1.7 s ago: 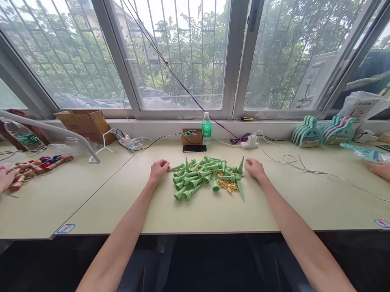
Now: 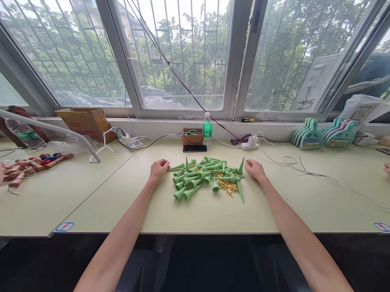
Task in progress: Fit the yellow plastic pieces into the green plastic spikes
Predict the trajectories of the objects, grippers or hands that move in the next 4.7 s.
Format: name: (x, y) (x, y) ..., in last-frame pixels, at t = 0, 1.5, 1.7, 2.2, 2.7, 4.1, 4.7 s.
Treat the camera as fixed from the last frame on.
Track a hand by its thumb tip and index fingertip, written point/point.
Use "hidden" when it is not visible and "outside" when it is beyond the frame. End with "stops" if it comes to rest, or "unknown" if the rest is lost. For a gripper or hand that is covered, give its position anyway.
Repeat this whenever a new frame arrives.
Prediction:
left hand: (169, 163)/(170, 165) (170, 164)/(171, 166) (171, 165)/(171, 166) (171, 164)/(172, 167) (169, 158)/(169, 160) (212, 164)/(210, 162) (209, 161)/(209, 161)
right hand: (247, 166)/(245, 162) (220, 155)/(216, 156) (205, 169)/(200, 171) (202, 180)/(198, 174) (201, 175)/(199, 169) (215, 160)/(216, 169) (217, 161)/(220, 168)

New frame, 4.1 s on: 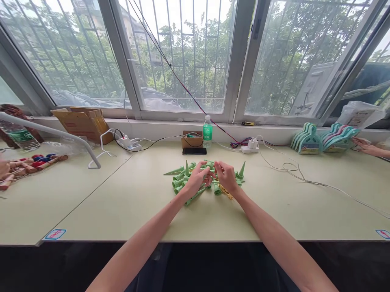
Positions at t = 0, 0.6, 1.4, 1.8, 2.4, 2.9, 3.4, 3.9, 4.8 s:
right hand: (215, 163)/(216, 173) (218, 164)/(220, 171) (217, 180)/(222, 182) (218, 178)/(221, 181) (218, 164)/(218, 167) stops

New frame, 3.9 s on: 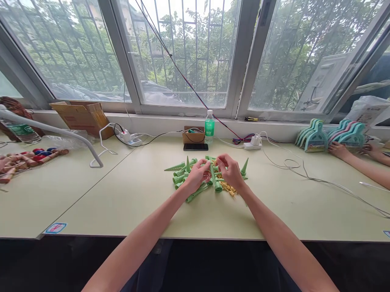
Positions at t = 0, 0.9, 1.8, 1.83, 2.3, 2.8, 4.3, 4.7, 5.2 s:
right hand: (217, 160)/(218, 163) (218, 160)/(218, 163) (217, 161)/(219, 167) (218, 161)/(220, 167) (218, 162)/(223, 169) (217, 161)/(225, 170) (214, 162)/(225, 174) stops

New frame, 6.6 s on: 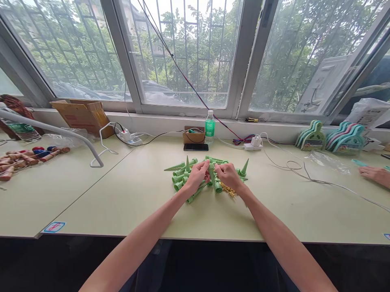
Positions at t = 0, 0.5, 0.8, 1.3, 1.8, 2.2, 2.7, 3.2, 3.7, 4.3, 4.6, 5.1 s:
green plastic spike: (212, 174) (213, 168) (209, 164) (214, 165) (214, 163) (212, 163) (210, 166) (214, 168) (215, 174) (213, 168) (212, 169) (210, 162)
left hand: (212, 160)/(210, 170) (208, 157)/(206, 166) (206, 156)/(209, 173) (213, 161)/(215, 168) (218, 168)/(220, 162) (213, 160)/(216, 163) (210, 157)/(215, 167) (214, 161)/(214, 167) (220, 170)/(215, 165) (207, 156)/(208, 167) (208, 158)/(205, 176) (206, 157)/(211, 175)
right hand: (215, 165)/(225, 176) (218, 160)/(220, 173) (215, 163)/(216, 173) (219, 159)/(221, 172) (219, 159)/(225, 175) (217, 159)/(222, 173) (215, 162)/(220, 173) (217, 162)/(221, 172) (217, 161)/(224, 173) (216, 161)/(222, 171) (216, 162)/(219, 172) (215, 163)/(217, 170)

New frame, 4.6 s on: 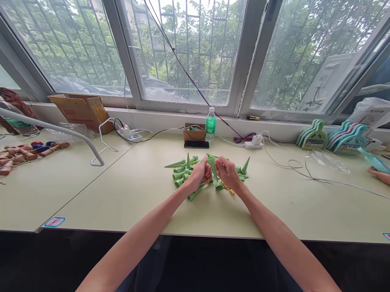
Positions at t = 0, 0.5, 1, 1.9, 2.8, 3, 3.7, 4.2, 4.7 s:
left hand: (209, 155)/(206, 173) (207, 154)/(212, 172) (215, 163)/(217, 165) (214, 159)/(214, 157) (215, 160)/(213, 162) (217, 162)/(213, 162) (217, 163)/(213, 160) (210, 156)/(211, 161) (208, 155)/(210, 175)

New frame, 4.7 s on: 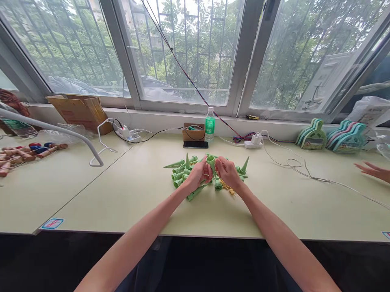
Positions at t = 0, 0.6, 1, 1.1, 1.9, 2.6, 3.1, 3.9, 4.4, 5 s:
green plastic spike: (211, 163) (212, 161) (215, 159) (215, 160) (210, 166) (213, 173) (212, 163) (212, 160) (215, 163) (213, 159)
left hand: (207, 155)/(209, 175) (210, 157)/(213, 165) (216, 164)/(216, 158) (218, 167)/(217, 158) (212, 157)/(213, 164) (216, 163)/(211, 160) (207, 155)/(206, 175) (209, 156)/(218, 173) (212, 160)/(216, 167) (216, 166)/(217, 156)

